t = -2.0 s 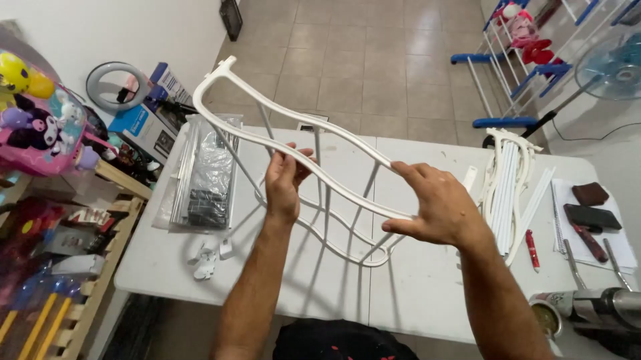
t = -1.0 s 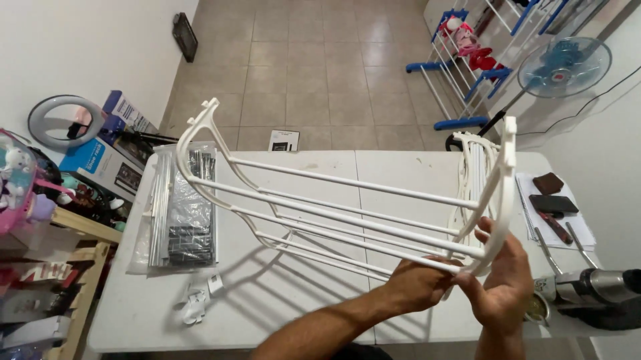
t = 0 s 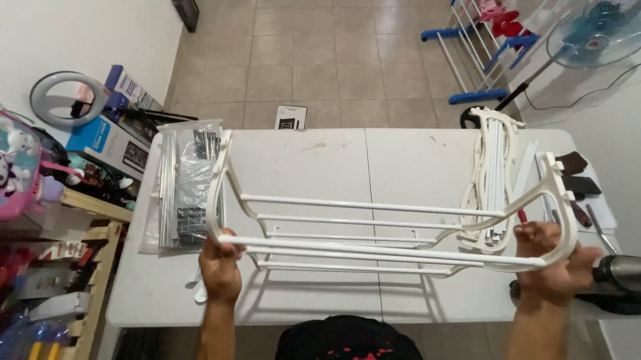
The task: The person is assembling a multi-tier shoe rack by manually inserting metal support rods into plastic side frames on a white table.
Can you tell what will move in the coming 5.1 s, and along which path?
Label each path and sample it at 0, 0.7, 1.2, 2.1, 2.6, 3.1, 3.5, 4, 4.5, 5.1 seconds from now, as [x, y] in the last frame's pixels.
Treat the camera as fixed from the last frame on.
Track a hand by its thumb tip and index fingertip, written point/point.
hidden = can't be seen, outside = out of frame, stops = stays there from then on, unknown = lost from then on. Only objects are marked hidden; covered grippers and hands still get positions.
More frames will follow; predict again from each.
white shoe rack with rods and wavy side frames: [376, 232] [363, 235] [358, 231] [350, 227] [358, 227] [353, 230] [355, 228] [356, 221] [359, 218] [356, 225]
left hand: [227, 245]/[237, 241] [223, 181]/[248, 176] [209, 167]/[263, 165] [218, 209]/[230, 231] [163, 201]/[240, 210] [170, 224]/[258, 233] [173, 225]/[248, 235] [225, 237]/[249, 248] [241, 218]/[243, 205] [230, 207]/[261, 222]
right hand: [601, 253]/[546, 246] [487, 192]/[458, 189] [481, 191]/[449, 194] [492, 194]/[477, 175] [594, 224]/[484, 220] [567, 236]/[480, 235] [553, 227]/[493, 242] [488, 230]/[480, 226] [476, 212]/[464, 222] [491, 205]/[453, 197]

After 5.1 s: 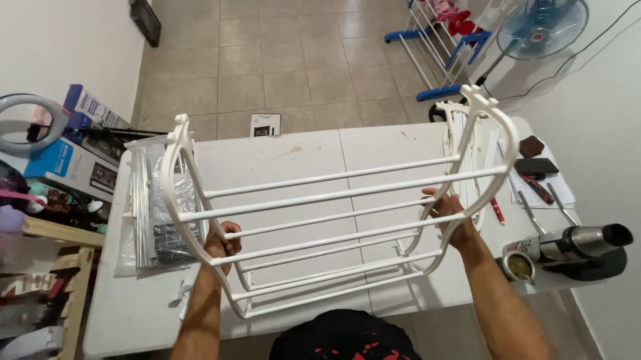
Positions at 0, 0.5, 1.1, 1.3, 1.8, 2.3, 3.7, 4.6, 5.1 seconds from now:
white shoe rack with rods and wavy side frames: [335, 225] [330, 273] [325, 230] [323, 214] [332, 210] [344, 205] [338, 223] [338, 212] [323, 198]
left hand: [208, 220]/[241, 232] [180, 270]/[217, 250] [199, 210]/[221, 224] [194, 202]/[225, 204] [221, 206]/[219, 187] [205, 192]/[223, 174] [223, 235]/[252, 228] [220, 245]/[248, 248] [219, 229]/[229, 246]
right hand: [459, 192]/[425, 189] [474, 238]/[442, 240] [425, 187]/[417, 207] [413, 180]/[410, 193] [420, 180]/[412, 188] [466, 181]/[435, 168] [460, 207]/[435, 218] [467, 178]/[442, 199] [419, 215]/[411, 232]

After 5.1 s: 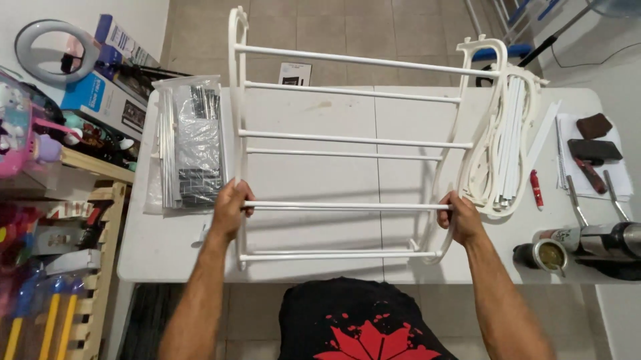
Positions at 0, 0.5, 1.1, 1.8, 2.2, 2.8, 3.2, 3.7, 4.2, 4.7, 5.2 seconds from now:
white shoe rack with rods and wavy side frames: [351, 160] [382, 147] [369, 136] [373, 131] [359, 144] [365, 138] [371, 107] [355, 107] [340, 153] [338, 160] [332, 163]
left hand: [242, 180]/[250, 198] [166, 187]/[240, 219] [201, 184]/[240, 198] [251, 173]/[261, 191] [222, 190]/[250, 195] [216, 196]/[247, 188] [252, 193]/[248, 219] [225, 194]/[244, 181] [233, 200]/[245, 198] [237, 196]/[250, 197] [424, 211]/[429, 191]
right hand: [452, 189]/[440, 207] [568, 206]/[504, 221] [511, 177]/[498, 205] [477, 171]/[467, 169] [473, 189]/[464, 203] [479, 182]/[474, 206] [517, 160]/[491, 164] [479, 184]/[470, 206] [455, 199]/[435, 206] [468, 198]/[441, 195] [445, 214]/[432, 210]

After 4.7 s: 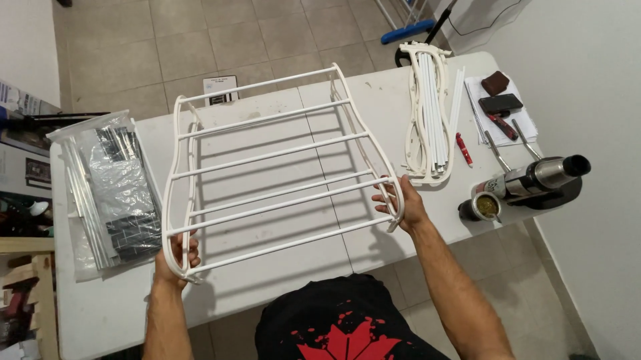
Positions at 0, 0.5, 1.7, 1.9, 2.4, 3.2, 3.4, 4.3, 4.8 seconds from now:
white shoe rack with rods and wavy side frames: [275, 168] [267, 174] [268, 174] [266, 167] [267, 169] [260, 160] [258, 158] [261, 156] [260, 152]
left hand: [178, 233]/[195, 229] [365, 198]/[365, 179] [374, 190]/[369, 190] [377, 203]/[374, 200] [365, 234]/[363, 236] [363, 223]/[359, 228] [364, 220]/[360, 224] [363, 220]/[359, 221] [362, 214]/[357, 210]
right hand: [404, 174]/[382, 177] [387, 195]/[375, 194] [390, 188]/[370, 191] [391, 186]/[370, 194] [375, 196]/[370, 187] [376, 186]/[371, 181] [374, 186]/[369, 181] [390, 189]/[372, 185] [370, 217]/[368, 193]

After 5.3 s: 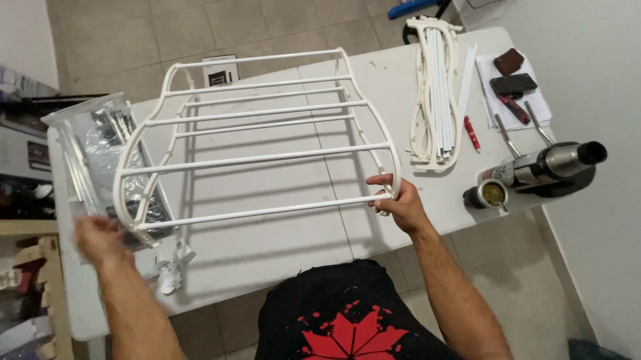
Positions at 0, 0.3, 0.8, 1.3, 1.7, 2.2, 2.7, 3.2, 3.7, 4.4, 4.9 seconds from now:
white shoe rack with rods and wavy side frames: [260, 135] [269, 139] [283, 145] [286, 155] [290, 177] [296, 184] [299, 187] [306, 179] [300, 182] [297, 183] [293, 181]
left hand: [85, 219]/[99, 224] [147, 194]/[164, 193] [178, 211]/[198, 205] [194, 235]/[176, 211] [198, 229]/[207, 225] [207, 246]/[235, 251] [183, 231]/[222, 236] [185, 248]/[216, 259] [205, 243]/[219, 250] [210, 268]/[226, 257] [188, 257]/[225, 252]
right hand: [373, 203]/[369, 182] [389, 195]/[390, 193] [421, 165]/[398, 172] [445, 181]/[406, 163] [415, 183]/[389, 204] [390, 199]/[384, 224] [415, 184]/[400, 213] [437, 186]/[434, 202] [402, 190]/[405, 207] [405, 206]/[392, 219] [411, 197]/[410, 219]

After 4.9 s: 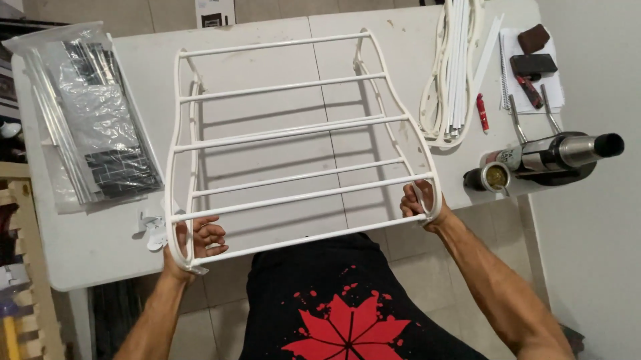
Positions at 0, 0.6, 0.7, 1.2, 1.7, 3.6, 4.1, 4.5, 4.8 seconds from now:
white shoe rack with rods and wavy side frames: [295, 148] [298, 137] [295, 134] [294, 129] [281, 131] outside [43, 111] stops
left hand: [178, 220]/[217, 216] [196, 228]/[206, 227] [186, 215]/[204, 214] [218, 200]/[229, 211] [203, 223]/[199, 231] [78, 255]/[52, 277] [271, 219]/[276, 211] [292, 187]/[292, 181] [324, 217]/[320, 211]
right hand: [416, 177]/[412, 199] [415, 179]/[412, 185] [414, 176]/[402, 185] [397, 169]/[387, 180] [386, 173]/[385, 192] [311, 191]/[319, 195] [338, 222]/[340, 226] [388, 193]/[385, 194] [401, 162]/[399, 165]

